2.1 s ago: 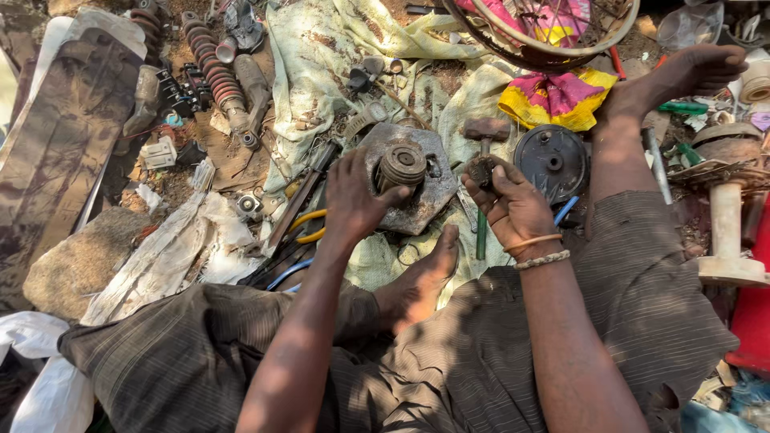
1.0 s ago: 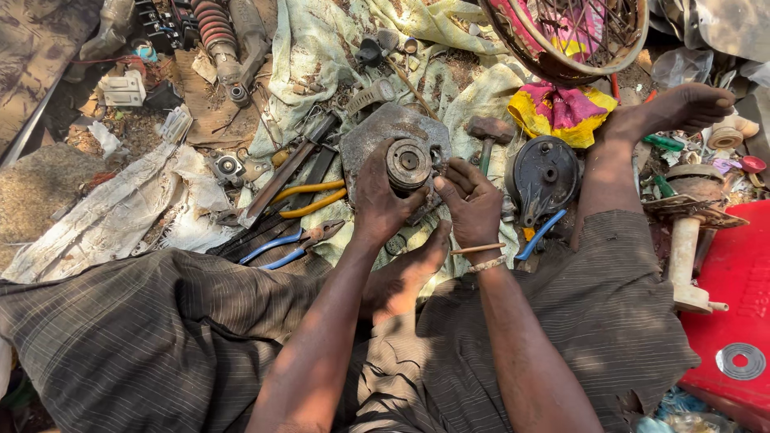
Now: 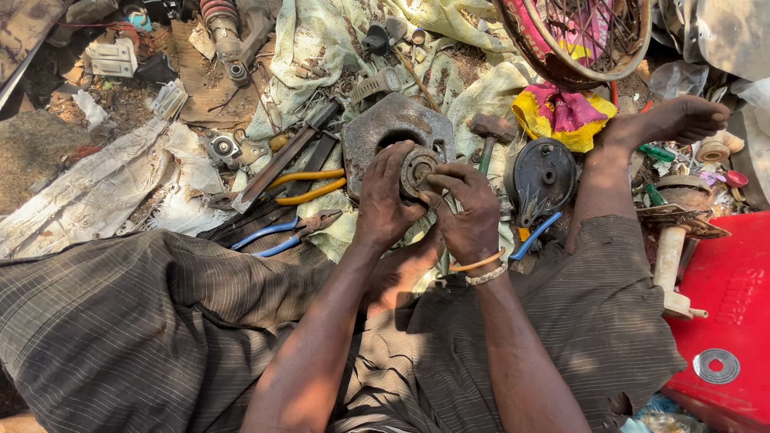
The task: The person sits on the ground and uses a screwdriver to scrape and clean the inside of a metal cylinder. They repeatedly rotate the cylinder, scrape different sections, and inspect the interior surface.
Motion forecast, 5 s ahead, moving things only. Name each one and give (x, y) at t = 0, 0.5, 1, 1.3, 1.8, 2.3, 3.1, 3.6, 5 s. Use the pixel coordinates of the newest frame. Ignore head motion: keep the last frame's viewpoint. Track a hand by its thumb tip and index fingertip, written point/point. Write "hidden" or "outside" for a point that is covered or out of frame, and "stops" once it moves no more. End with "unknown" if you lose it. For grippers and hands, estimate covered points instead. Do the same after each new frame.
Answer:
finned metal cylinder with square opening: (417, 173) (423, 173) (420, 172) (421, 172) (421, 171) (422, 170) (423, 171) (422, 174) (354, 202)
small dark metal part with flat end: (436, 180) (442, 176) (439, 171) (439, 173) (437, 168) (456, 163) (435, 172) (456, 183) hidden
left hand: (426, 198)/(410, 142) (423, 202)/(414, 142) (423, 201)/(412, 141) (424, 200)/(413, 141) (424, 200)/(410, 138) (426, 198)/(409, 138) (423, 184)/(411, 138) (423, 198)/(415, 138) (298, 186)/(345, 173)
right hand: (422, 194)/(430, 175) (426, 187)/(442, 162) (435, 179)/(445, 157) (442, 173)/(450, 159) (443, 173)/(454, 155) (461, 161)/(467, 147) (416, 185)/(440, 161) (429, 185)/(455, 152) (353, 262)/(398, 179)

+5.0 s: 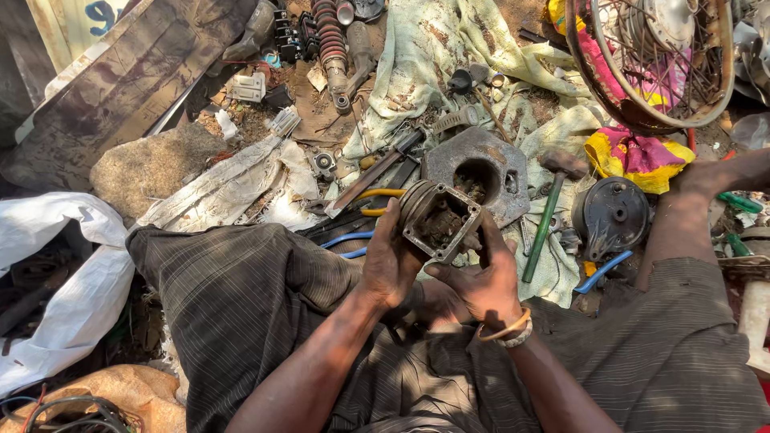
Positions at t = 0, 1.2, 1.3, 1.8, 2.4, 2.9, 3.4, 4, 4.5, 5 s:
finned metal cylinder with square opening: (436, 220) (451, 229) (454, 230) (446, 229) (376, 196) (408, 202) (410, 201) (410, 203) (403, 201) (395, 216)
small dark metal part with flat end: hidden hidden hidden hidden hidden hidden (464, 230) (432, 202) (417, 197) hidden
left hand: (392, 202)/(429, 196) (402, 219)/(425, 198) (407, 221)/(426, 198) (458, 256)/(424, 195) (410, 210)/(348, 172) (426, 221)/(393, 175) (428, 223)/(395, 173) (425, 225)/(391, 171) (418, 210)/(383, 170) (416, 221)/(363, 171)
right hand: (428, 273)/(476, 204) (442, 277)/(469, 224) (445, 278)/(465, 227) (451, 276)/(473, 217) (471, 235)/(491, 197) (455, 233)/(462, 211) (469, 229)/(468, 214) (432, 202)/(436, 191) (417, 196)/(419, 189) (397, 248)/(413, 208)

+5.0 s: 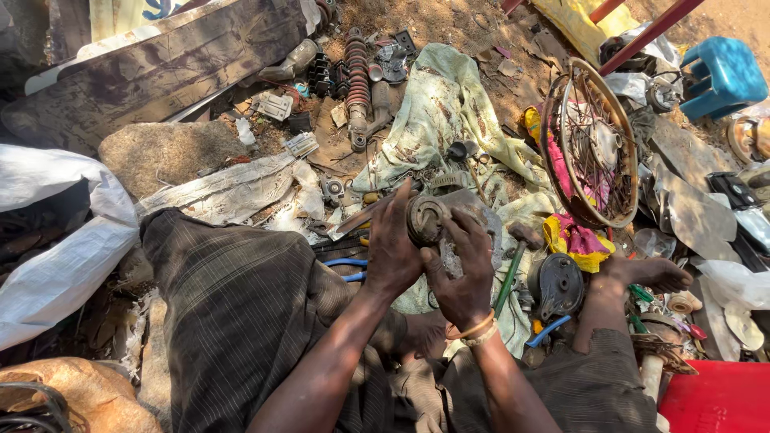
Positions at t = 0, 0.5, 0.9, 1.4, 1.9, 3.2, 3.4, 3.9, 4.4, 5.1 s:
finned metal cylinder with square opening: (426, 221) (447, 259) (449, 247) (448, 288) (459, 269) (456, 262) (444, 257) (442, 258) (447, 258) (423, 238)
small dark metal part with flat end: hidden hidden hidden hidden hidden hidden (478, 292) (489, 283) (468, 295) (493, 283)
left hand: (437, 231)/(408, 178) (452, 250)/(471, 220) (458, 261)/(445, 202) (456, 280)/(494, 255) (466, 298)/(439, 225) (473, 282)/(452, 218) (447, 249)/(430, 209) (430, 228)/(440, 209) (438, 229)/(437, 209) (396, 208)/(411, 197)
right hand: (423, 248)/(445, 216) (483, 266)/(441, 252) (424, 292)/(470, 236) (488, 281)/(444, 266) (483, 310)/(504, 250) (458, 297)/(464, 280) (478, 298)/(474, 296) (503, 293)/(502, 274) (487, 291)/(468, 272) (495, 293)/(508, 283)

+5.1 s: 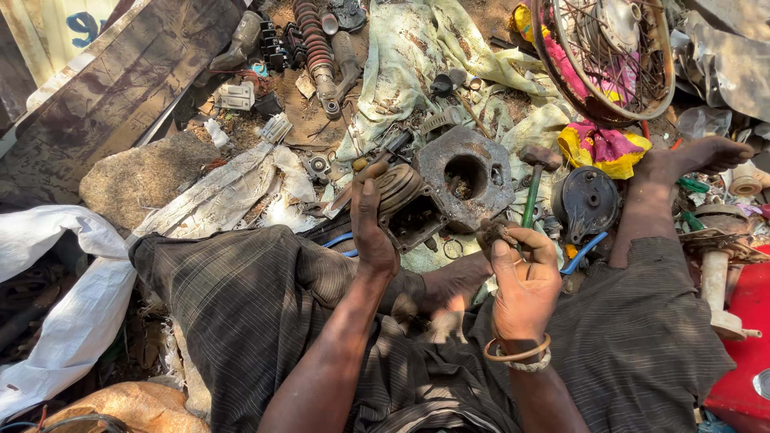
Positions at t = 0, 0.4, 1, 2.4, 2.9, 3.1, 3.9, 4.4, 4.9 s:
finned metal cylinder with square opening: (407, 207) (399, 199) (402, 195) (474, 251) (484, 262) (484, 269) (492, 269) (489, 269) (484, 272)
small dark metal part with flat end: (494, 235) (497, 221) (490, 216) hidden hidden hidden hidden hidden hidden
left hand: (366, 184)/(384, 165) (351, 180)/(383, 167) (362, 174)/(369, 155) (439, 219)/(458, 233) (408, 212)/(395, 205) (409, 212)/(396, 208) (414, 220)/(412, 212) (436, 223)/(460, 234) (447, 235)/(473, 248)
right hand: (498, 245)/(511, 230) (487, 239)/(519, 208) (510, 222)/(509, 197) (474, 269)/(487, 229) (507, 269)/(501, 243) (510, 273)/(500, 249) (511, 276)/(513, 249) (490, 274)/(516, 248) (480, 280)/(528, 246)

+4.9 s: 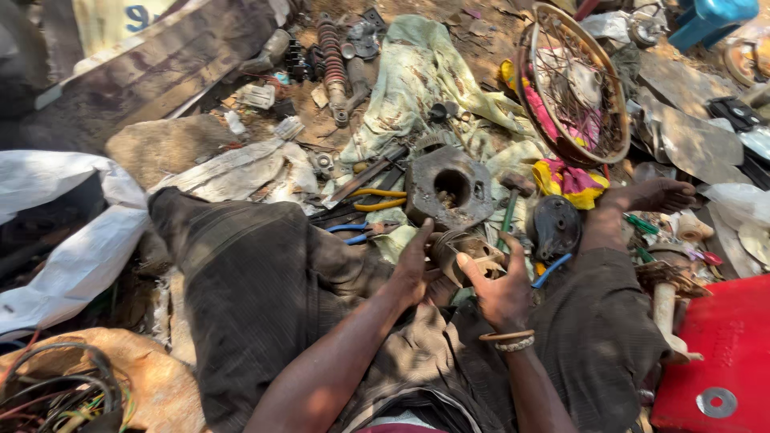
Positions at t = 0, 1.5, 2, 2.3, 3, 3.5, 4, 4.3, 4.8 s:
finned metal cylinder with square opening: (463, 256) (543, 222) (549, 219) (406, 225) (396, 233) hidden hidden hidden hidden
small dark metal part with flat end: hidden hidden hidden hidden (481, 237) (473, 223) (467, 217) (462, 215) (477, 212)
left hand: (432, 223)/(455, 239) (389, 180)/(387, 178) (406, 189)/(401, 181) (395, 201)/(395, 206) (409, 238)/(377, 222) (482, 240)/(479, 207) (474, 206)/(466, 198) (469, 211)/(459, 199) (476, 217)/(468, 200)
right hand: (459, 257)/(502, 231) (576, 230)/(558, 231) (585, 227)/(556, 225) (444, 221)/(446, 214) (471, 230)/(474, 238) (479, 224)/(470, 213) (467, 224)/(455, 218) (467, 221)/(455, 210) (477, 215)/(468, 205)

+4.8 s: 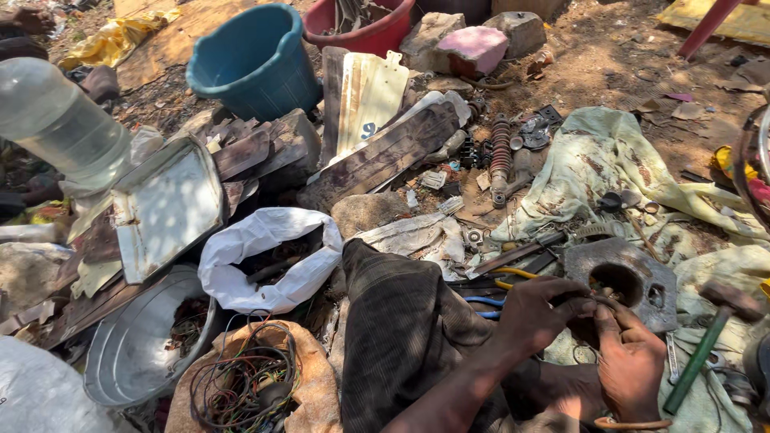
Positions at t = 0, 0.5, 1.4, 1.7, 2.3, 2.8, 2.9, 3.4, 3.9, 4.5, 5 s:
finned metal cylinder with square opening: hidden hidden (528, 314) (525, 303) (547, 287) stops
small dark metal part with flat end: (598, 306) (572, 304) (691, 303) (668, 299) hidden hidden hidden (589, 298) (594, 297) (583, 292) (595, 313)
left hand: (589, 307)/(584, 289) (556, 294)/(556, 285) (387, 306)/(380, 305) (549, 328)/(516, 290) (565, 330)/(535, 261) (560, 318)/(548, 263) (561, 316)/(545, 262) (573, 331)/(548, 269) (572, 336)/(546, 268) (568, 331)/(542, 265) (548, 315)/(555, 274)
right hand: (602, 310)/(595, 297) (584, 305)/(583, 295) (696, 311)/(697, 305) (678, 308)/(674, 299) (569, 302)/(562, 279) (567, 304)/(588, 279) (570, 305)/(589, 281) (602, 313)/(609, 298) (620, 304)/(607, 298) (605, 290)/(599, 284) (619, 312)/(608, 307)

